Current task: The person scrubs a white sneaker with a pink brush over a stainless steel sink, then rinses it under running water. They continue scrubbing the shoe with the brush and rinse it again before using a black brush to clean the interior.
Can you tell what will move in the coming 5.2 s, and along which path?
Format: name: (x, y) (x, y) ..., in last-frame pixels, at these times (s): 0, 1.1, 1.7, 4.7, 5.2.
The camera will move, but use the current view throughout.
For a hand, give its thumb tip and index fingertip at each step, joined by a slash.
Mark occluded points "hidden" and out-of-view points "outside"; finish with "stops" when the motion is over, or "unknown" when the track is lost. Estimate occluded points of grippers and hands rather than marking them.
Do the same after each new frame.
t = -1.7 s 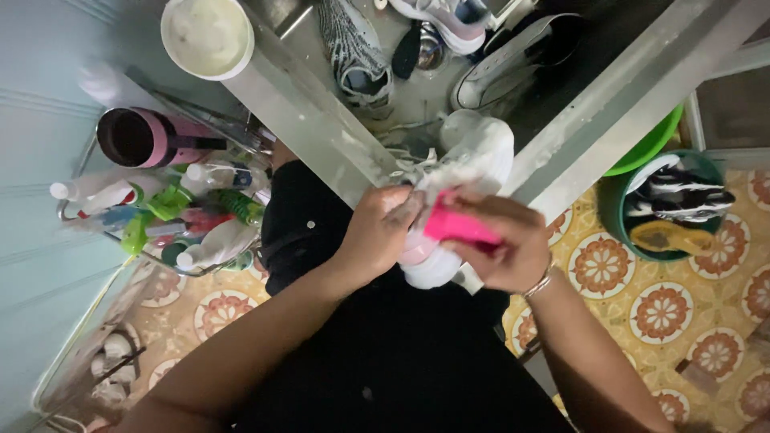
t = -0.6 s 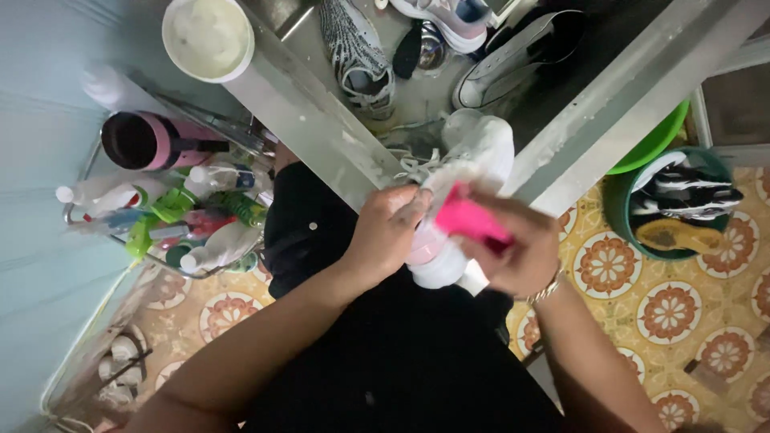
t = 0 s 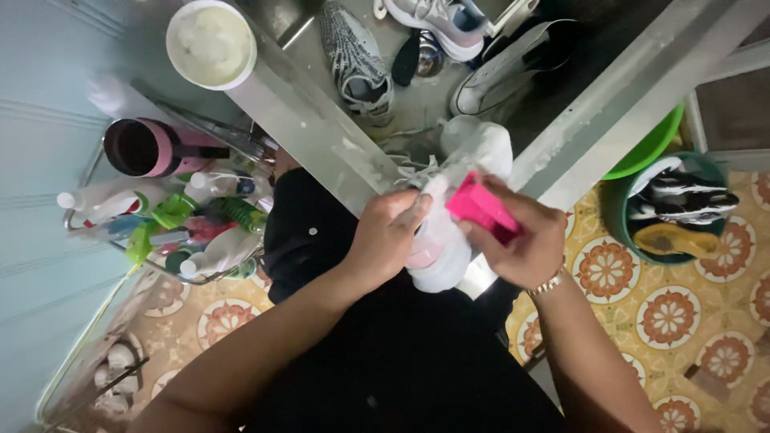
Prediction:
white sneaker with pink heel: (455, 202) (464, 190) (449, 180) hidden (459, 98)
pink scrub brush: (482, 209) (514, 205) (495, 240) hidden (561, 123)
left hand: (429, 200)/(431, 214) (441, 243)/(461, 204) (449, 238)/(455, 223) unknown
right hand: (466, 219)/(477, 190) (491, 215)/(516, 173) (480, 237)/(498, 212) unknown

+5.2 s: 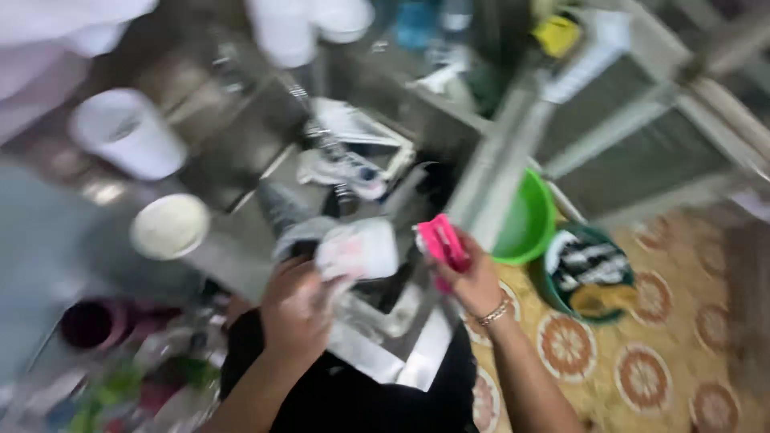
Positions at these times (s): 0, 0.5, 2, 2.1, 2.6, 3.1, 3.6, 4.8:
white sneaker with pink heel: (343, 249) (348, 229) (359, 287) (390, 276) (381, 295) (387, 303) (395, 301) (399, 304)
pink scrub brush: (443, 247) hidden (430, 253) (450, 237) (431, 267) (412, 288) (444, 269) (449, 277)
left hand: (350, 276)/(342, 266) (349, 263)/(341, 247) (405, 271)/(398, 268) (407, 271)/(408, 259) (392, 223)/(414, 241) (391, 222)/(419, 247) (401, 228)/(429, 253) (402, 229)/(438, 261)
right hand: (431, 262)/(444, 238) (391, 235)/(390, 218) (422, 258)/(437, 246) (431, 249)/(444, 241) (422, 272)/(430, 257) (410, 289)/(421, 272) (428, 281)/(436, 280) (432, 290)/(444, 284)

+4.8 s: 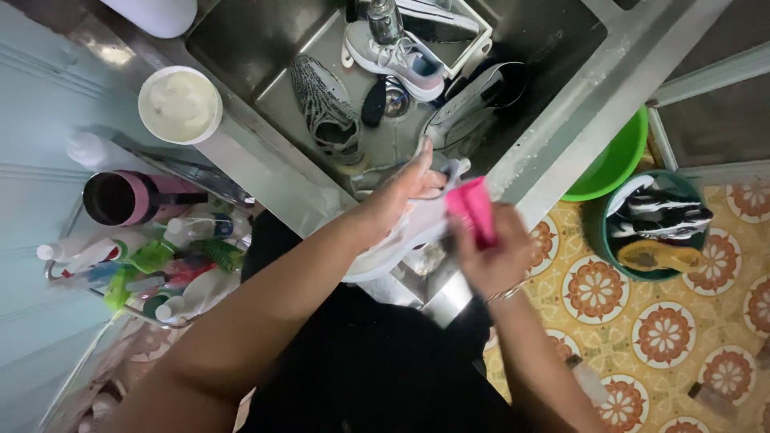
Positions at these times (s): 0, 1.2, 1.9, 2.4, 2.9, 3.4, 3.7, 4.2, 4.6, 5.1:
pink scrub brush: (472, 210) (461, 195) (448, 211) (472, 201) (432, 237) (462, 201) (460, 206) (455, 216) (450, 218) (446, 206)
left hand: (421, 143)/(457, 185) (421, 147)/(450, 177) (417, 159)/(422, 196) (413, 155)/(440, 183) (411, 153)/(433, 176) (412, 151)/(444, 182) (416, 152)/(443, 182) (414, 161)/(443, 190) (417, 169)/(437, 193) (399, 167)/(420, 201)
right hand: (448, 223)/(464, 218) (445, 208)/(461, 202) (437, 217)/(455, 206) (451, 211)/(465, 208) (430, 236)/(447, 233) (445, 219)/(458, 215) (439, 223)/(454, 219) (444, 216)/(465, 207) (442, 220)/(456, 214) (431, 225)/(445, 214)

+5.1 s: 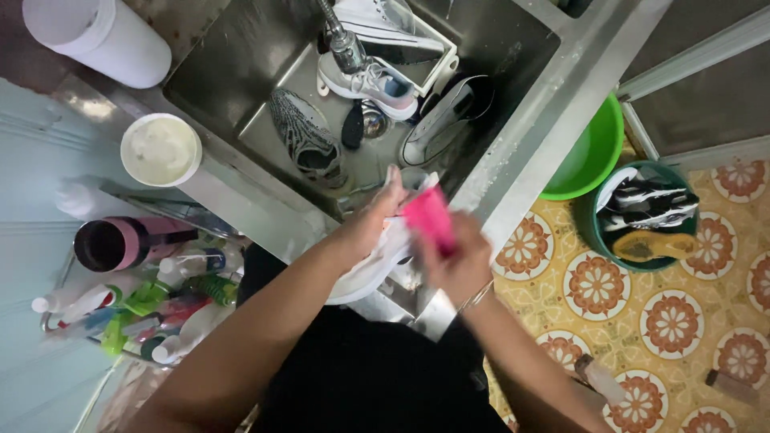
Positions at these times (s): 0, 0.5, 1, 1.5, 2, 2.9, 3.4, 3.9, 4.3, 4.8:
white sneaker with pink heel: (383, 249) (386, 248) (379, 251) (390, 244) (388, 250) (389, 252) (408, 243) (405, 244) (401, 227) (397, 223)
pink scrub brush: (430, 219) (447, 221) (414, 252) (453, 208) (430, 234) (431, 242) (514, 206) (477, 254) (446, 255) (444, 260)
left hand: (383, 187)/(407, 217) (385, 170)/(428, 197) (382, 165)/(425, 196) (382, 163)/(421, 191) (373, 165)/(436, 197) (367, 170)/(429, 194) (437, 242)/(450, 208) (415, 277)/(403, 235) (402, 279)/(407, 245) (401, 283)/(415, 249)
right hand: (417, 239)/(429, 227) (433, 230)/(448, 229) (411, 254)/(425, 239) (433, 228)/(446, 223) (418, 243)/(434, 235) (419, 250)/(429, 236) (499, 207)/(512, 197) (478, 255)/(482, 235) (432, 271)/(440, 251) (426, 276)/(432, 258)

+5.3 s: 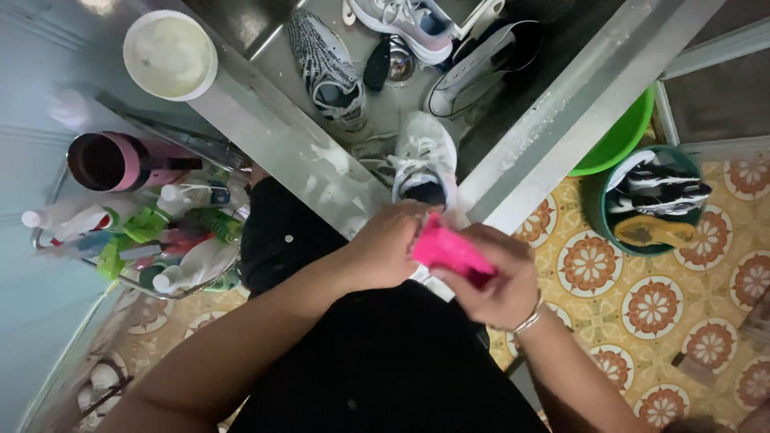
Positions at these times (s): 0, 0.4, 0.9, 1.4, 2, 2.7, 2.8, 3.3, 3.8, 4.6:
white sneaker with pink heel: (425, 178) (432, 186) (425, 178) (424, 177) (429, 191) (431, 186) (425, 206) (417, 112) (474, 39) (454, 72)
pink scrub brush: (452, 251) (488, 214) (453, 245) (448, 221) (440, 215) (437, 214) (475, 163) (461, 53) (398, 60) (398, 60)
left hand: (418, 253)/(431, 229) (415, 258)/(438, 217) (425, 257)/(435, 221) (426, 259)/(420, 206) (424, 267)/(428, 217) (427, 265)/(427, 228) (427, 264)/(424, 219) (406, 148)/(410, 130) outside (430, 18)/(426, 8)
right hand: (449, 254)/(458, 233) (464, 242)/(467, 225) (449, 250)/(456, 230) (432, 244)/(439, 219) (429, 234)/(440, 212) (434, 225)/(438, 203) (464, 181)/(474, 166) (447, 73)/(423, 81) (501, 4)/outside (479, 15)/outside

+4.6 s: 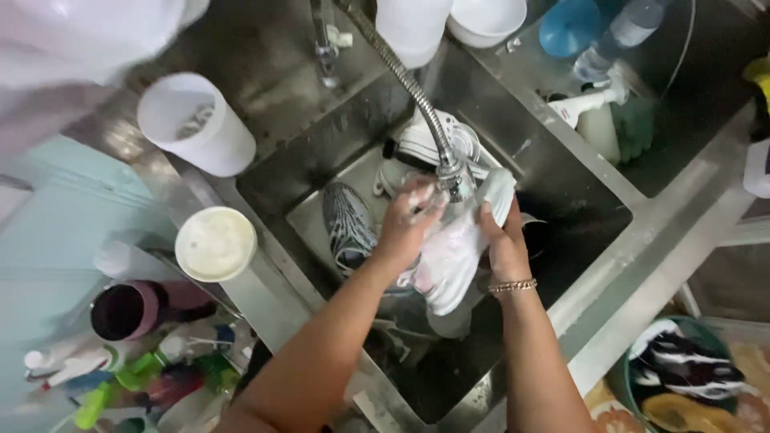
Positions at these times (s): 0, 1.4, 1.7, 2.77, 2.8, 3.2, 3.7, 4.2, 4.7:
white sneaker with pink heel: (463, 244) (519, 231) (522, 226) (510, 232) stops
left hand: (443, 206)/(441, 195) (453, 221)/(437, 211) (450, 214)/(436, 224) (465, 235)/(480, 232) (465, 236)/(479, 231) (458, 238)/(474, 235) (453, 233)/(470, 234) (456, 224)/(474, 227) (456, 230)/(472, 236)
right hand: (486, 206)/(498, 187) (570, 211)/(550, 193) (568, 213)/(564, 194) (557, 207)/(537, 192) (559, 208)/(540, 193) (554, 208)/(537, 191) stops

